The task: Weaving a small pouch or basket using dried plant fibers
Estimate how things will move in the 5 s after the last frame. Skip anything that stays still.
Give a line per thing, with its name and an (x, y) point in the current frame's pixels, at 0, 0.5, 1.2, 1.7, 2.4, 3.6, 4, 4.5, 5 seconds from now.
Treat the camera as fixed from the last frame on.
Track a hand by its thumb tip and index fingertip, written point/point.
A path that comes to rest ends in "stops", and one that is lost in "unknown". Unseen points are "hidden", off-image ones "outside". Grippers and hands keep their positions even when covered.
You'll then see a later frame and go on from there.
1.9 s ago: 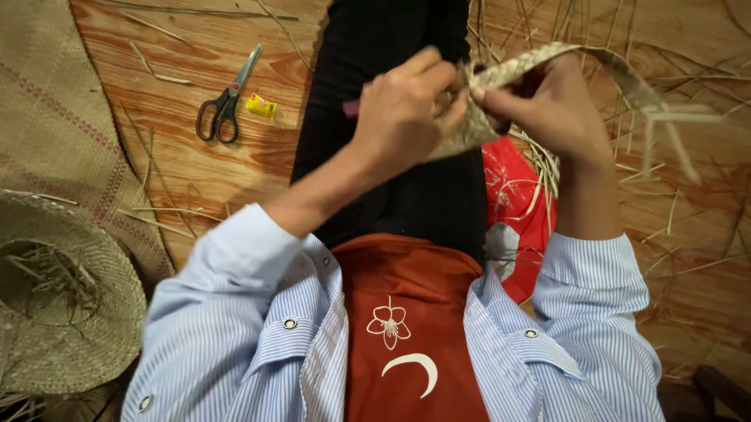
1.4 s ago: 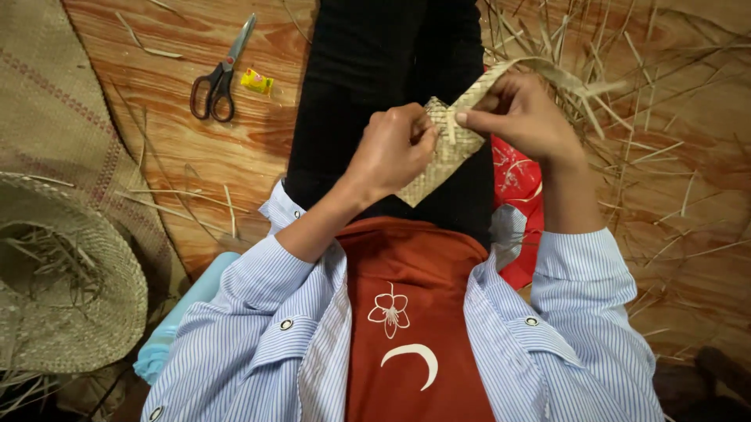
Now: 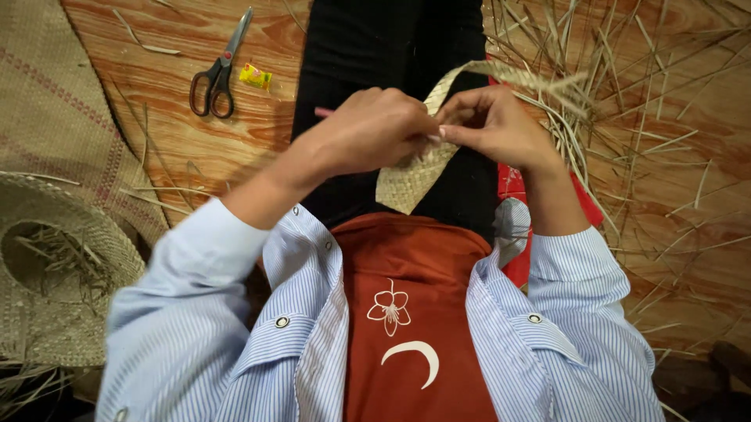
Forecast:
small woven straw pouch with braided strap: (415, 170) (415, 165) (449, 133) (448, 133) (453, 135) (424, 152) (443, 137) (436, 124) (433, 124)
pink-handled weaving needle tool: (329, 114) hidden hidden hidden hidden (376, 186) hidden hidden hidden
left hand: (425, 144)/(420, 142) (430, 127)/(427, 116) (457, 148)/(461, 147) (445, 156)/(452, 158) (401, 120)/(405, 122) (125, 94)/(108, 89) (437, 150)/(440, 137) (446, 143)/(455, 133) (440, 147)/(449, 128)
right hand: (433, 137)/(431, 124) (432, 136)/(430, 118) (483, 144)/(499, 142) (482, 146)/(498, 143) (485, 144)/(504, 141) (476, 155)/(483, 143) (488, 123)/(491, 118) (479, 110)/(478, 104) (475, 127)/(472, 119)

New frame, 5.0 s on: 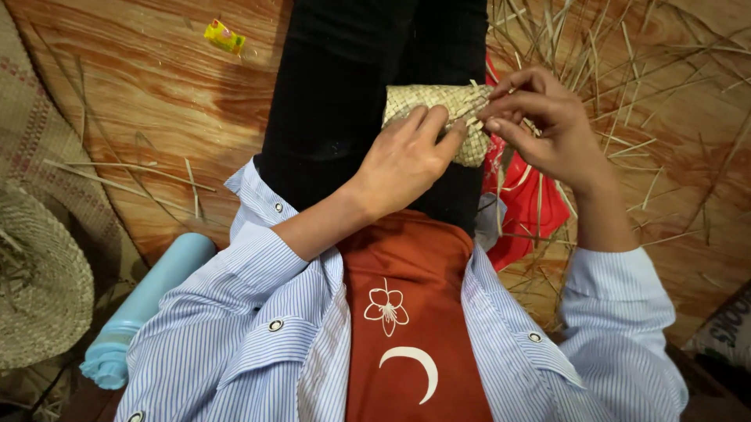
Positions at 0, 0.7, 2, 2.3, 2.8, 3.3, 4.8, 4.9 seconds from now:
small woven straw pouch with braided strap: (440, 117) (438, 116) (440, 114) (448, 109) (455, 111) (449, 110) stops
left hand: (445, 143)/(458, 123) (443, 141)/(459, 118) (438, 137)/(477, 104) (461, 105)/(471, 96) (465, 97)/(470, 101) (468, 99)/(471, 98) (466, 101)/(465, 100) (463, 101)/(464, 100)
right hand: (486, 124)/(484, 116) (483, 139)/(474, 121) (485, 115)/(491, 111) (502, 100)/(509, 94) (507, 106)/(506, 114) (490, 111)/(492, 113) (489, 108)/(495, 108) (487, 108)/(497, 103)

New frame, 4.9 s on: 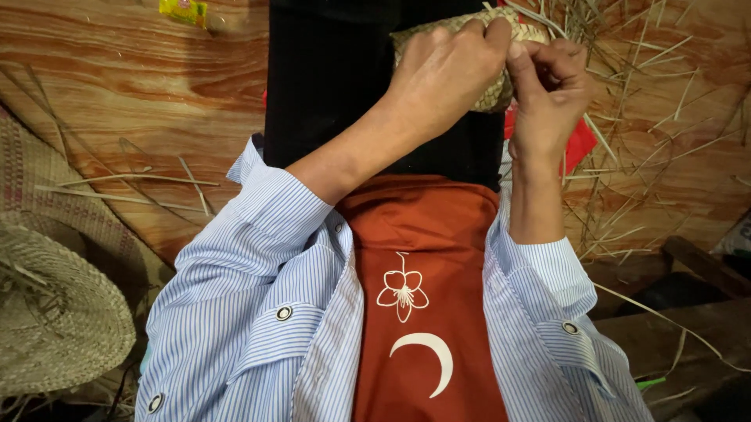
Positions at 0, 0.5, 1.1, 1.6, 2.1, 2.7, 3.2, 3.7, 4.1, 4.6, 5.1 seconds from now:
small woven straw pouch with braided strap: (460, 61) (457, 59) (472, 76) (483, 78) (486, 79) (461, 67) (492, 69) (492, 75) (500, 72) (494, 75) (496, 67)
pink-handled weaving needle tool: hidden hidden (414, 125) (414, 125) (414, 125) (470, 100) (524, 74) (507, 76) (510, 69) (514, 60) (518, 50)
left hand: (483, 45)/(485, 43) (486, 44)/(482, 43) (504, 37)/(503, 44) (508, 38)/(504, 38) unknown
right hand: (512, 48)/(524, 40) (509, 45)/(513, 43) (513, 50)/(521, 48) (521, 41)/(529, 49) (522, 34)/(530, 51) (519, 49)/(535, 64) (518, 44)/(540, 60) (513, 47)/(555, 53) (511, 43)/(554, 45) (522, 47)/(544, 40) (534, 39)/(539, 35)

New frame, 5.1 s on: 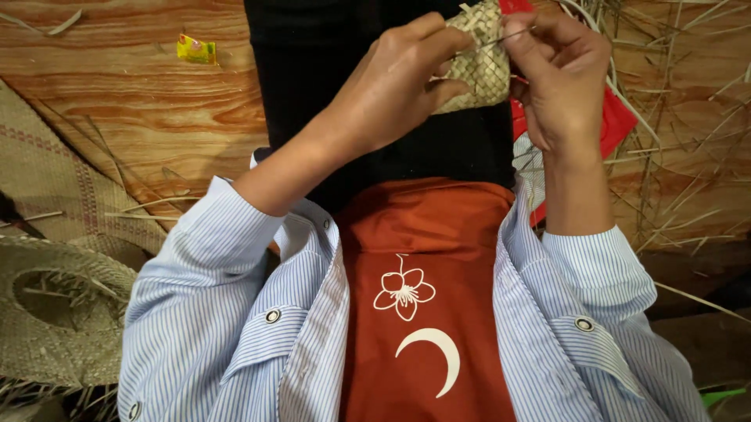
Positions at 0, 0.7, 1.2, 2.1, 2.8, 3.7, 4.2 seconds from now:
small woven straw pouch with braided strap: (467, 64) (446, 73) (442, 103) (411, 118) (398, 142) (407, 128) (408, 137)
pink-handled weaving needle tool: (493, 42) hidden hidden hidden (286, 27) (333, 127) (301, 122)
left hand: (466, 91)/(468, 53) (425, 130)/(439, 106) (447, 8)/outside (379, 56)/(368, 63) (394, 81)/(386, 80) (430, 139)/(408, 118) (389, 109)/(392, 95)
right hand: (507, 29)/(511, 24) (490, 52)/(501, 50) (478, 31)/(476, 20) (422, 89)/(403, 66) (412, 103)/(392, 81) (397, 77)/(404, 80) (390, 83)/(404, 84)

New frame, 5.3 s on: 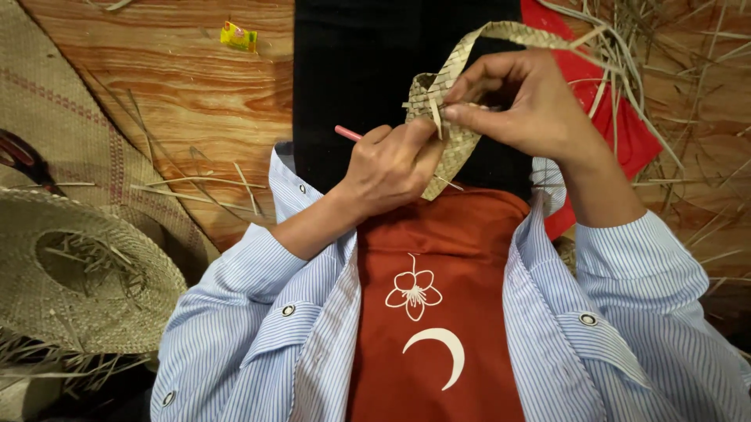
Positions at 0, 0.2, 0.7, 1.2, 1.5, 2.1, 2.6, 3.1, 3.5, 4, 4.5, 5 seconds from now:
small woven straw pouch with braided strap: (444, 135) (441, 135) (415, 156) (415, 155) (421, 150) (423, 150) (445, 135) (437, 137) (423, 146) (422, 149) (425, 144) (427, 143)
pink-handled weaving needle tool: (375, 145) (357, 142) (373, 111) (393, 72) hidden hidden hidden hidden (364, 159) hidden hidden hidden
left hand: (437, 133)/(432, 142) (441, 137)/(432, 139) (422, 114)/(379, 129) (431, 110)/(405, 134) (420, 125)/(412, 117) (433, 106)/(417, 116) (459, 153)/(445, 156) (453, 153)/(444, 170) (411, 125)/(425, 131) (425, 113)/(423, 113) stops
right hand: (446, 112)/(448, 102) (440, 110)/(471, 98) (433, 110)/(441, 101) (435, 122)/(462, 84) (435, 113)/(457, 78) (444, 119)/(457, 101) (472, 114)/(475, 98) (459, 119)/(472, 102) (447, 117)/(467, 100) (451, 105)/(459, 108) stops

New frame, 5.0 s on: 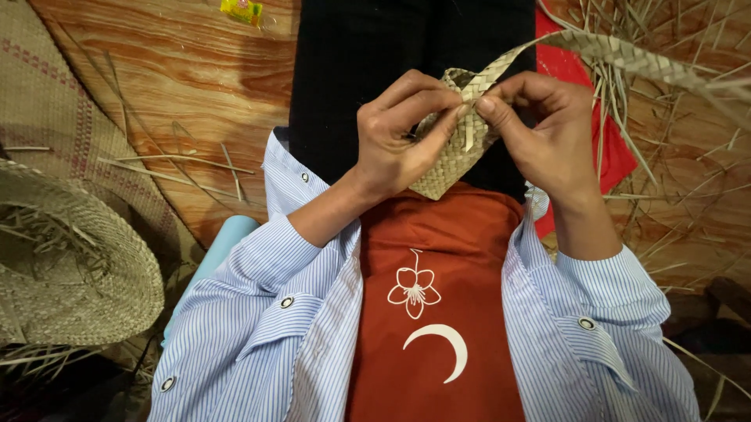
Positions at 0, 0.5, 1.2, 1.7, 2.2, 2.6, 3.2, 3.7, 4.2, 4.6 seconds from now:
small woven straw pouch with braided strap: (454, 138) (457, 141) (449, 148) (439, 147) (439, 135) (441, 134) (435, 135) (436, 138) (433, 135) (430, 139)
pink-handled weaving needle tool: hidden hidden hidden hidden (494, 43) (476, 38) (451, 31) (430, 26) (425, 39) (421, 50)
left hand: (463, 104)/(462, 101) (473, 115)/(474, 115) (474, 95)/(487, 99) (461, 108)/(457, 102) (437, 73)/(435, 84) (425, 79)/(449, 91) (440, 61)/(434, 54) (452, 87)/(432, 94) (448, 90)/(426, 99) (442, 104)/(424, 125)
right hand: (476, 98)/(484, 108) (475, 96)/(500, 122) (476, 109)/(503, 125) (467, 124)/(477, 107) (460, 109)/(466, 83) (458, 101)/(470, 85) (457, 106)/(464, 88) (452, 105)/(464, 85) (450, 104)/(457, 108) (439, 125)/(450, 132)

